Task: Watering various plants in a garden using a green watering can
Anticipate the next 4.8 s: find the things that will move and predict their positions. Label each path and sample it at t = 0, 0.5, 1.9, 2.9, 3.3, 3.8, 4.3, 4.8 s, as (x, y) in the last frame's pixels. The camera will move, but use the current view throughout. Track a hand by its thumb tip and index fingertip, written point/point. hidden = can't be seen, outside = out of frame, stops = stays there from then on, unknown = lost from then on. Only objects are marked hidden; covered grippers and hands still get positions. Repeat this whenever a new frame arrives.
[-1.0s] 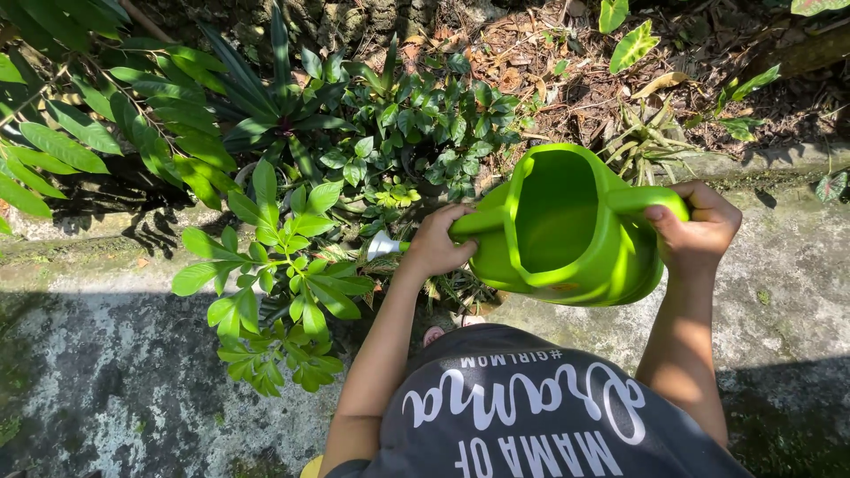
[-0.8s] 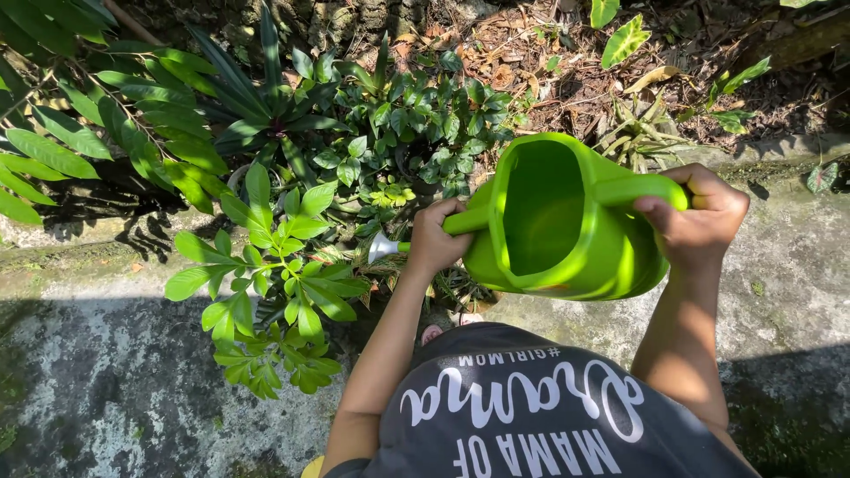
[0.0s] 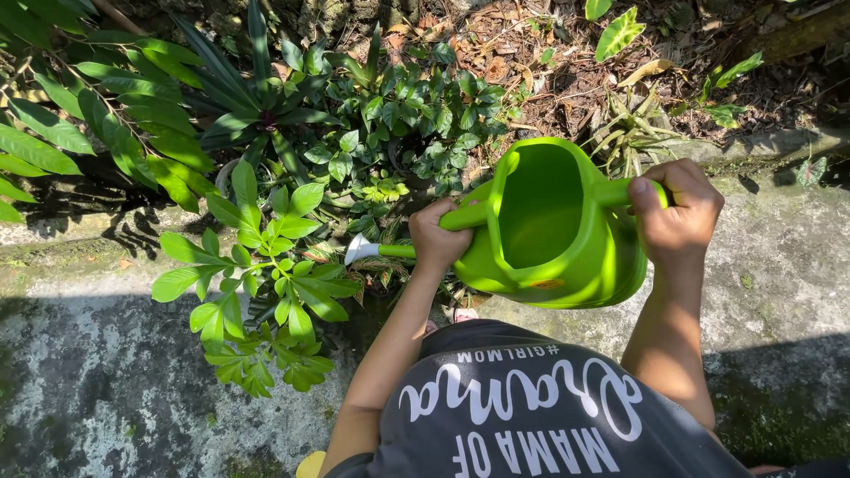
green watering can: (551, 226) (552, 232) (537, 215) (538, 216) (545, 218) (543, 224) (546, 220) (579, 205)
left hand: (474, 204)/(463, 227) (482, 203)/(468, 224) (474, 220)/(462, 233) (469, 208)/(458, 227) (472, 222)/(464, 237) (478, 214)/(466, 232) (480, 227)/(473, 236) (501, 202)/(485, 222)
right hand: (636, 178)/(638, 187) (655, 205)/(653, 222) (559, 179)/(582, 188) (628, 177)/(630, 207) (613, 172)/(625, 198) (642, 185)/(656, 225) (594, 181)/(611, 194) (725, 159)/(706, 182)

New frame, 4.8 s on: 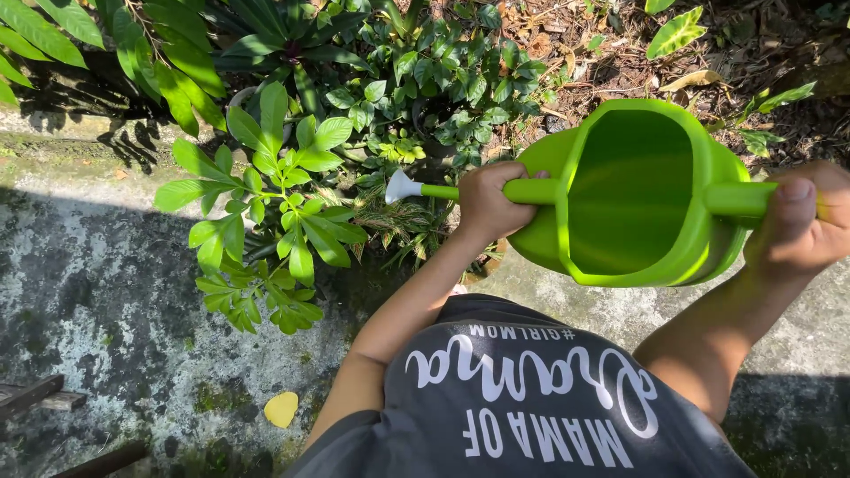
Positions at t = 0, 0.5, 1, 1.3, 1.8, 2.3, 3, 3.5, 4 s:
green watering can: (627, 197) (597, 199) (591, 203) (583, 203) (592, 207) (586, 203) (585, 217) (581, 232) (584, 221)
left hand: (544, 178)/(522, 196) (518, 187)/(503, 205) (501, 199)/(498, 201) (504, 188)/(485, 206) (508, 190)/(499, 205) (494, 190)/(485, 208) (497, 201)/(486, 217) (511, 202)/(498, 219) (507, 206)/(501, 211)
right hand: (800, 176)/(766, 198) (699, 164)/(691, 177) (700, 163)/(704, 207) (646, 150)/(659, 171) (696, 169)/(683, 199) (674, 154)/(670, 184) (664, 176)/(668, 202) (695, 215)/(691, 258) (710, 197)/(701, 243)

